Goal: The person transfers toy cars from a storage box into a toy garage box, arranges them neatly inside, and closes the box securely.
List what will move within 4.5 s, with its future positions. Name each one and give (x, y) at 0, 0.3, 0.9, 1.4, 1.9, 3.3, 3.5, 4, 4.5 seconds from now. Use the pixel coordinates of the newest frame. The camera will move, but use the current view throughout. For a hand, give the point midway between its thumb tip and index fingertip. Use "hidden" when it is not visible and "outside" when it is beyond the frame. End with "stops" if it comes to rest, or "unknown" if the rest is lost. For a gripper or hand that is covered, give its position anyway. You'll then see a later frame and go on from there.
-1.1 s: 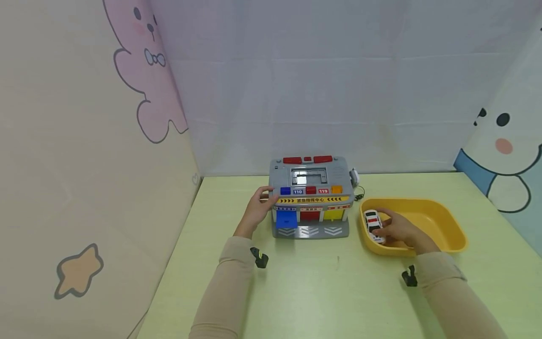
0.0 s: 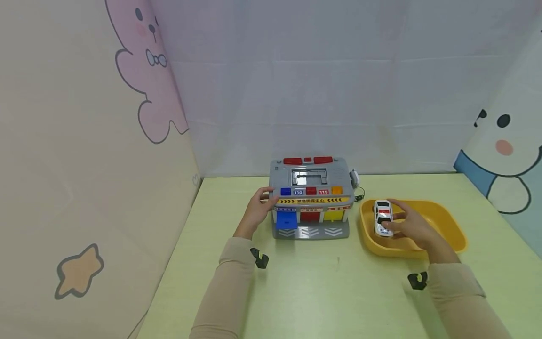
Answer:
white toy police car: (383, 218) (380, 218) (372, 222) (364, 228) (351, 236) (321, 240) (316, 241) (310, 239) (300, 239)
right hand: (383, 212) (380, 212) (372, 216) (364, 223) (350, 230) (321, 233) (317, 233) (310, 233) (300, 232)

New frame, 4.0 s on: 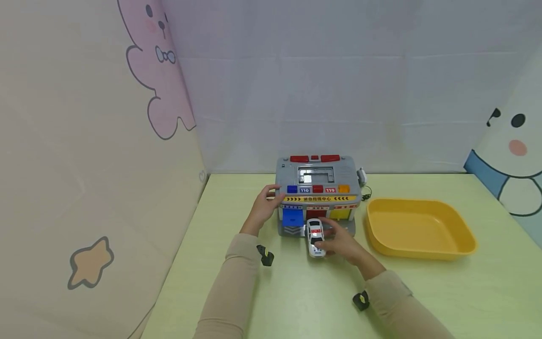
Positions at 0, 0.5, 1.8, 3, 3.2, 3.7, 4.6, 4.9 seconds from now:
white toy police car: (316, 237) (305, 237) (297, 235) (294, 232) (294, 232) (292, 229) hidden hidden
right hand: (316, 231) (305, 231) (301, 228) (298, 227) (299, 231) (298, 237) (298, 231) (298, 228)

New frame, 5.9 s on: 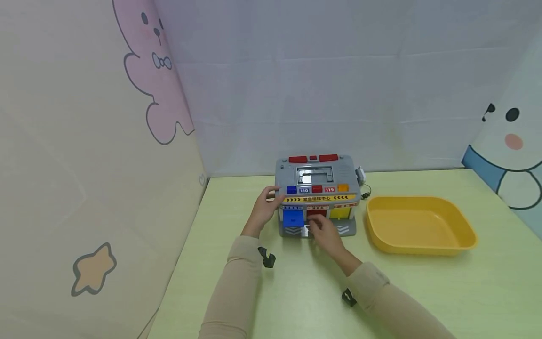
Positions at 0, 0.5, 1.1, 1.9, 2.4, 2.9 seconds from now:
right hand: (308, 220) (309, 216) (304, 209) stops

